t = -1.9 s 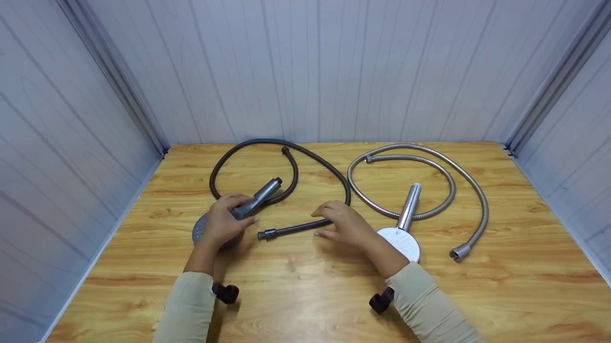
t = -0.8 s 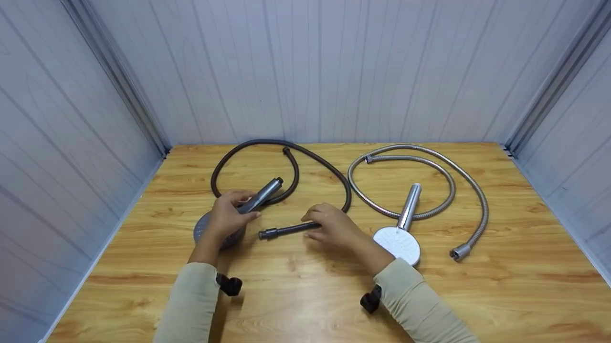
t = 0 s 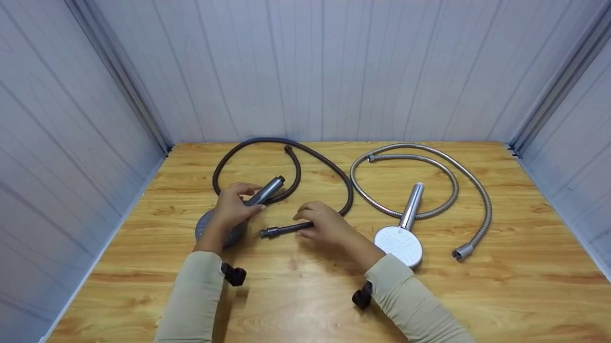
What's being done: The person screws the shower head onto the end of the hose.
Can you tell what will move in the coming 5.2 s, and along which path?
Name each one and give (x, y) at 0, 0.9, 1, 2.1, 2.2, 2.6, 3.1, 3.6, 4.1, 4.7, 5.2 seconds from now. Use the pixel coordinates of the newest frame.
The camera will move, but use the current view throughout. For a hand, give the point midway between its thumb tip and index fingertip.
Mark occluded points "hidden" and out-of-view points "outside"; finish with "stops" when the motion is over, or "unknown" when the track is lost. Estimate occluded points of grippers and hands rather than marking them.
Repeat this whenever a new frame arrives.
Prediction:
right hand: (292, 224) (281, 226) (279, 227) (276, 234) (276, 234) (278, 234) (284, 232) (288, 233) (289, 232) (292, 233) (296, 234)

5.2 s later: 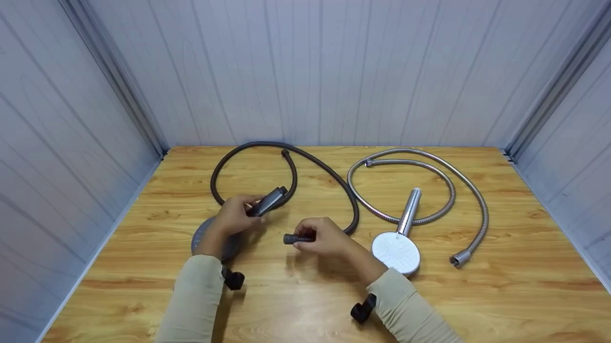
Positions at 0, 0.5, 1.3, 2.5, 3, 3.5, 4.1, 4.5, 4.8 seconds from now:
dark gray shower head: (253, 212) (254, 213) (256, 217) (263, 220) (265, 221) stops
left hand: (262, 206) (263, 208) (266, 215) (271, 215) (273, 217) stops
right hand: (293, 240) (296, 238) (303, 230) (317, 217) (317, 218) (317, 220) stops

